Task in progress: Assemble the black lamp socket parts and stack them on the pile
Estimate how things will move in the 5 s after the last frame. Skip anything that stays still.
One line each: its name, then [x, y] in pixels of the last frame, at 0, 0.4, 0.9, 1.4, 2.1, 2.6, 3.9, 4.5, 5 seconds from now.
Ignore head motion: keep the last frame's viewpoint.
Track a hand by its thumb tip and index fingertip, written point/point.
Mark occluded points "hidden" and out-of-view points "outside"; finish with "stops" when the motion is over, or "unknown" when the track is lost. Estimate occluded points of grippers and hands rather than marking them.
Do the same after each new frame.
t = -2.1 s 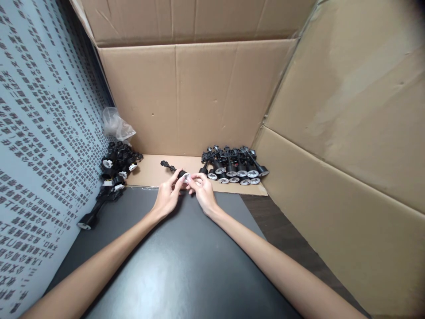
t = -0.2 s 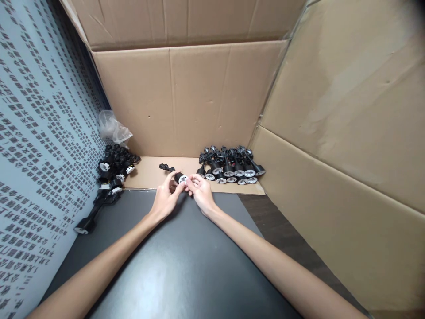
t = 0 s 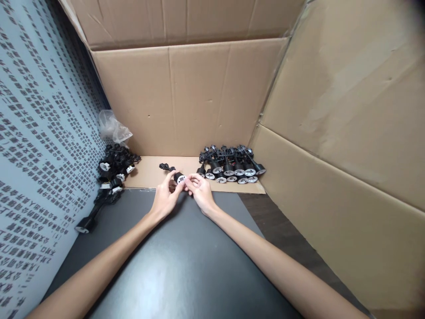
black three-headed miniature lamp post with white base: [177, 176] [178, 177] [178, 176] [179, 178] [183, 178] [186, 181] [182, 179] [178, 176] [178, 175]
left hand: [184, 182]/[181, 172] [183, 183]/[180, 174] [179, 182]/[179, 173] [181, 182]/[179, 173] [181, 186]/[182, 168] [182, 191]/[187, 170] [182, 184]/[183, 173] [178, 180]/[177, 173] [177, 180]/[178, 174]
right hand: [184, 179]/[187, 181] [183, 180]/[186, 182] [182, 182]/[184, 184] [184, 182]/[186, 184] [185, 181]/[187, 174] [187, 179]/[190, 175] [188, 179]/[184, 173] [179, 184]/[180, 170] [179, 183]/[179, 171]

